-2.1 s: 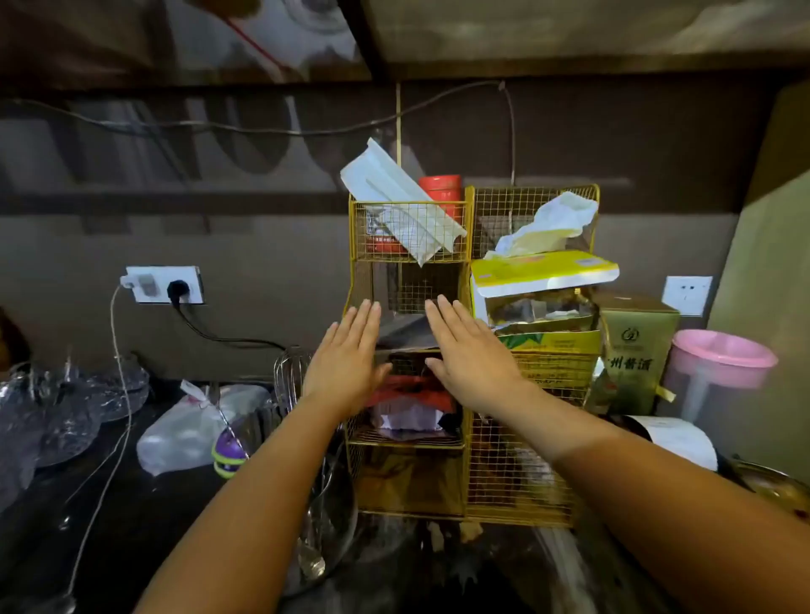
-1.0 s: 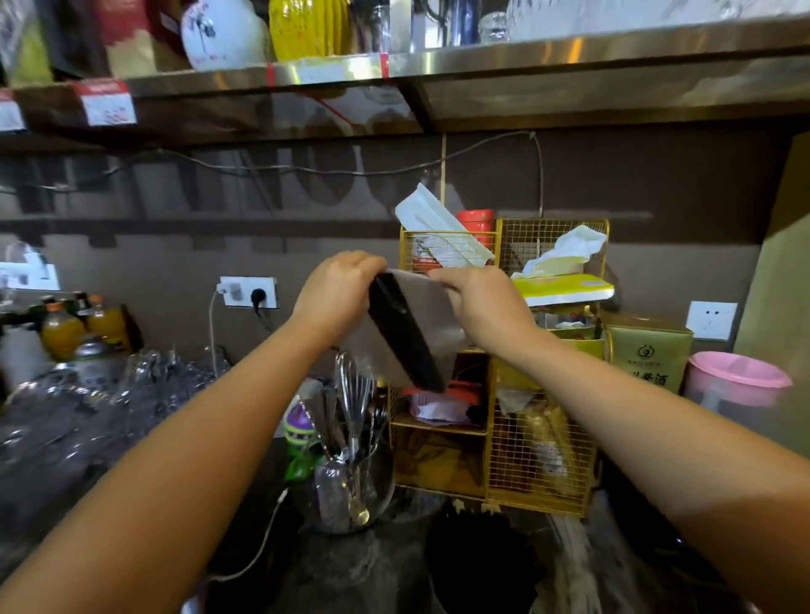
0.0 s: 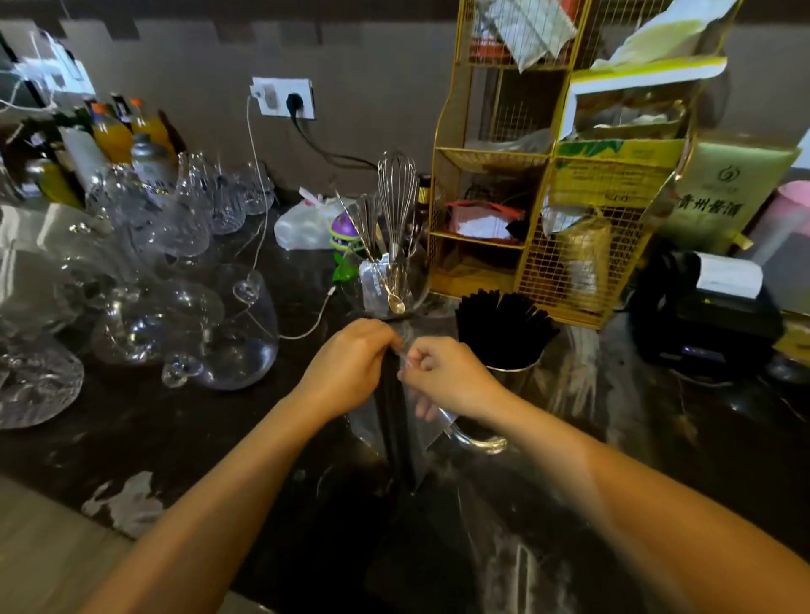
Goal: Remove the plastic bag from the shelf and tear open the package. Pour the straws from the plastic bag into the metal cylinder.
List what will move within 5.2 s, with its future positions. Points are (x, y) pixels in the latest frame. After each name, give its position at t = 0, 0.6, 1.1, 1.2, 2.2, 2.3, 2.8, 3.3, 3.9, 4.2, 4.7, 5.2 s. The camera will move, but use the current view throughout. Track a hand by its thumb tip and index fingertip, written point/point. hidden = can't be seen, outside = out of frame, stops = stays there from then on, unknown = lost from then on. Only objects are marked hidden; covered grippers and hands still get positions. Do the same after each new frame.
clear plastic zip bag: (399, 411) (408, 433) (413, 453) (413, 456) (410, 456) (409, 456) (414, 450) (422, 433) (419, 435) (408, 398) (435, 413) (423, 360)
bunch of black straws: (394, 418) hidden hidden hidden hidden hidden hidden hidden (398, 443) (420, 385) (423, 436) (439, 377)
left hand: (386, 345)/(396, 352) (410, 378)/(412, 406) (415, 387)/(425, 414) (413, 387)/(426, 416) (408, 389)/(418, 426) (407, 389)/(417, 423) (416, 395)/(423, 428) (401, 401)/(410, 430) (365, 375)/(357, 398) (378, 349)/(370, 368) (434, 377)/(424, 382) (378, 265)/(362, 249)
right hand: (398, 369)/(411, 377) (388, 411)/(388, 407) (390, 414)/(396, 413) (390, 415)/(400, 416) (395, 405)/(403, 425) (395, 404)/(404, 424) (414, 399)/(413, 422) (435, 407)/(437, 428) (488, 414)/(499, 439) (471, 405)/(460, 414) (473, 344)/(402, 383) (441, 352)/(397, 315)

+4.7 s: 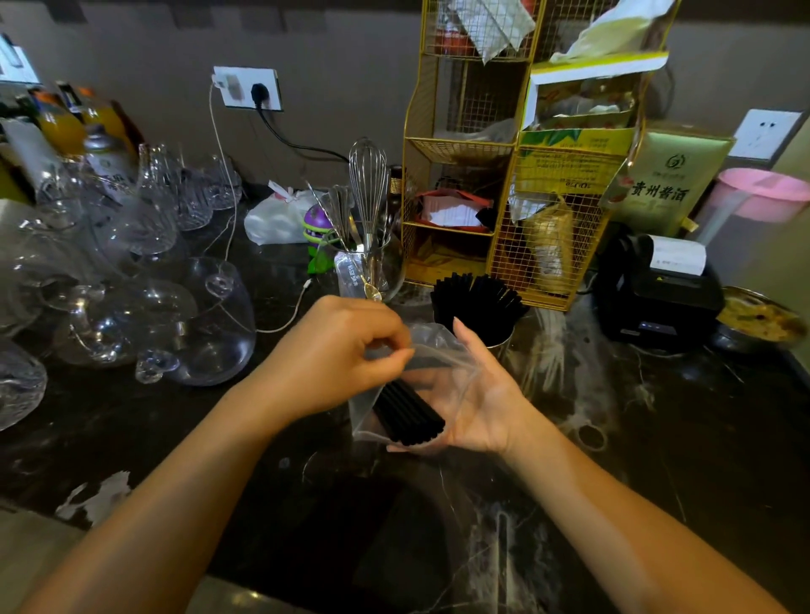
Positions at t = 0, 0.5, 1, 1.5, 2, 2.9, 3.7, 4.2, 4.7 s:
clear plastic zip bag: (415, 386) (411, 318) (496, 177) (527, 146) (523, 160) outside (313, 156) (350, 369) (357, 377)
bunch of black straws: (405, 411) (417, 355) (452, 207) (483, 196) (476, 256) (474, 264) stops
left hand: (413, 349)/(404, 356) (356, 247)/(340, 231) (466, 221)/(478, 200) (487, 211)/(501, 170) (482, 221)/(497, 180) (473, 24)/(492, 25) (287, 203)/(292, 214) (320, 381)/(314, 375) (337, 399)/(330, 373)
right hand: (448, 321)/(383, 362) (419, 326)/(376, 296) (467, 227)/(451, 193) (496, 224)/(487, 188) (501, 229)/(498, 200) (551, 54)/(538, 38) (348, 200)/(354, 184) (379, 383)/(379, 351) (366, 419)/(376, 377)

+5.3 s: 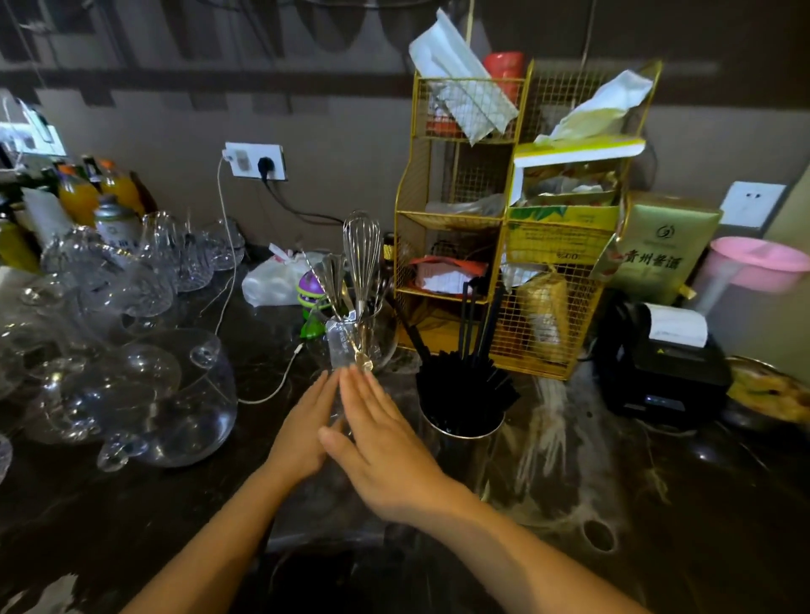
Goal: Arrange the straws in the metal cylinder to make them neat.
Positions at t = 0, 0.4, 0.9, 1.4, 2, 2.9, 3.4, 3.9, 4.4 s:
bunch of black straws: (463, 342) (441, 355) (444, 360) (450, 317) (517, 215) (462, 200) (449, 254) (474, 323) (479, 363)
left hand: (364, 409)/(351, 368) (424, 355)/(422, 310) (438, 352)/(438, 354) (451, 298)/(448, 296) (526, 308)/(519, 322) (496, 185)/(516, 199) (472, 260)/(488, 275) (492, 348)/(498, 357) (488, 370)/(502, 364)
right hand: (317, 423)/(339, 361) (409, 353)/(439, 261) (421, 374)/(434, 367) (427, 314)/(433, 318) (520, 182)/(524, 185) (530, 250)/(512, 253) (515, 255)/(531, 229) (449, 274)/(447, 207) (463, 329)/(451, 300)

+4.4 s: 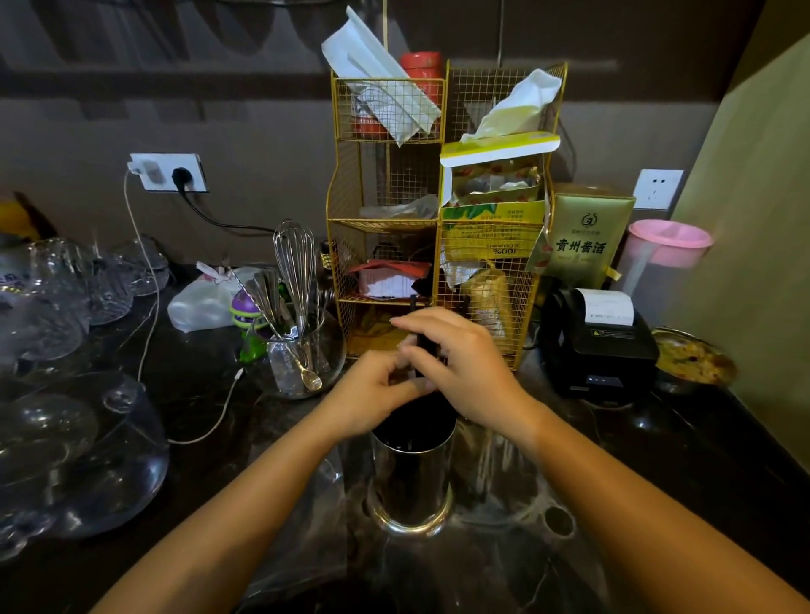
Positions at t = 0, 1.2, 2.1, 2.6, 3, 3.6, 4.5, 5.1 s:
bunch of black straws: (424, 373) (424, 359) (428, 339) (438, 318) (448, 279) (467, 194) (425, 246) (424, 284)
left hand: (432, 380)/(446, 374) (416, 333)/(415, 302) (435, 341)/(435, 341) (449, 305)/(449, 306) (473, 247)/(463, 243) (443, 198)/(456, 217) (456, 210)/(444, 247) (451, 247)/(446, 268)
right hand: (402, 342)/(387, 313) (445, 333)/(453, 282) (428, 353)/(428, 345) (428, 325)/(435, 323) (436, 275)/(448, 278) (495, 186)/(489, 188) (430, 283)/(439, 252) (410, 310)/(400, 301)

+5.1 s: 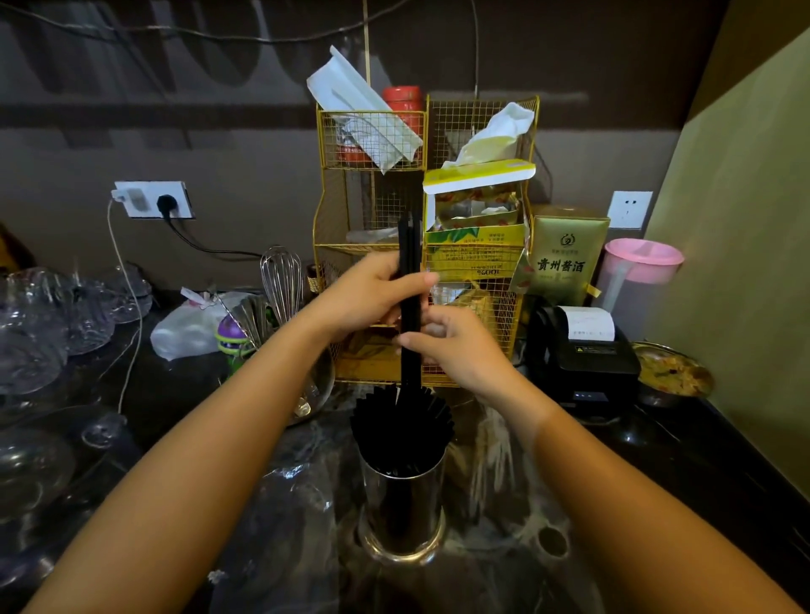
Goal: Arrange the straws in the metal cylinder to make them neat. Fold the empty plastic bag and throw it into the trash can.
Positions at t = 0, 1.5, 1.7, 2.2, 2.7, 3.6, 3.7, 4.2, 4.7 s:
clear plastic zip bag: (278, 538) (278, 538) (278, 538) (278, 538) (278, 538) (257, 536) (256, 530) (245, 547) (246, 553)
bunch of black straws: (410, 310) (405, 430) stops
left hand: (436, 274)/(431, 293) (437, 375)/(437, 370) (433, 391)/(435, 360) (405, 346)/(399, 308) (280, 388)/(270, 333) (227, 607)/(255, 571) (217, 591)/(241, 581) (228, 557)/(222, 524) (211, 559)/(228, 526)
right hand: (397, 335)/(388, 327) (421, 388)/(420, 335) (414, 411)/(427, 353) (399, 372)/(422, 326) (235, 428)/(267, 344) (308, 588)/(297, 549) (306, 583)/(296, 556) (311, 526)/(310, 543) (298, 521)/(298, 497)

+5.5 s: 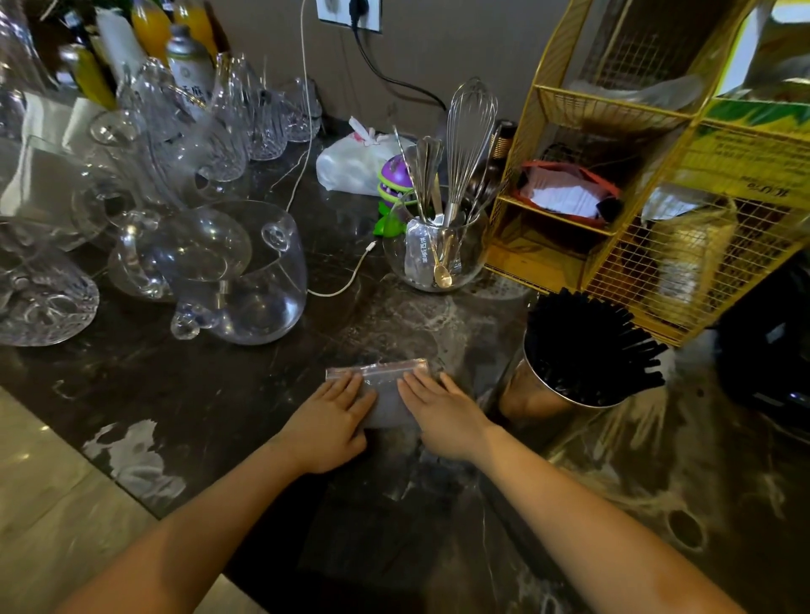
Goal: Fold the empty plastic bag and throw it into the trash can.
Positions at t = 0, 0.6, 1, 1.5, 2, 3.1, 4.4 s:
clear plastic zip bag: (381, 392) (381, 386) (385, 385) (375, 400) (387, 402) outside outside
left hand: (373, 431)/(376, 380) (356, 397)/(366, 381) (349, 379)/(351, 367) (346, 389)/(363, 370) (358, 377)/(365, 385) outside outside
right hand: (418, 429)/(398, 373) (413, 389)/(411, 398) (420, 376)/(425, 383) (413, 401)/(419, 385) (406, 410)/(411, 382) outside outside

